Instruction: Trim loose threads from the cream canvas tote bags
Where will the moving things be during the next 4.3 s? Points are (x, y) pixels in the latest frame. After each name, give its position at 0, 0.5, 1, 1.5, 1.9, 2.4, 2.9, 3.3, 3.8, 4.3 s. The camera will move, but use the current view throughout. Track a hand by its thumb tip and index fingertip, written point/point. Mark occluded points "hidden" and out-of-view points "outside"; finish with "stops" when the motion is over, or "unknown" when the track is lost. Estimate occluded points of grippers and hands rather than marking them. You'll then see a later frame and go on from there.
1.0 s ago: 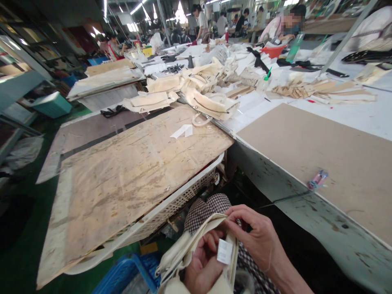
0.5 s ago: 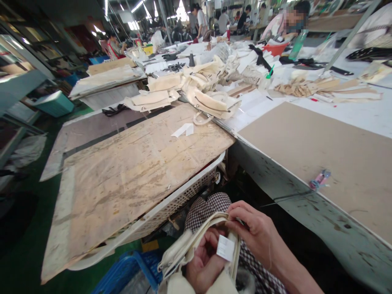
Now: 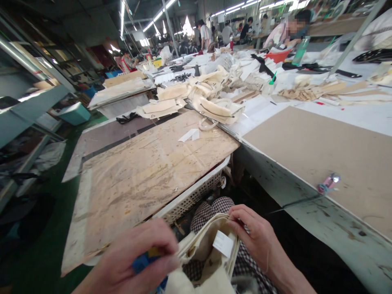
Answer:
cream canvas tote bag with white label: (205, 257) (205, 264) (207, 266) (208, 259) (208, 252) (210, 250) (207, 257) (204, 268) outside (200, 278)
right hand: (231, 221)/(230, 228) (230, 225)/(232, 230) (234, 225)/(232, 231) (233, 217)/(236, 229) (232, 216)/(235, 226) (229, 220)/(229, 215) (225, 217)/(220, 215) (226, 221)/(223, 224) (227, 231)/(220, 222) (225, 230)/(218, 233)

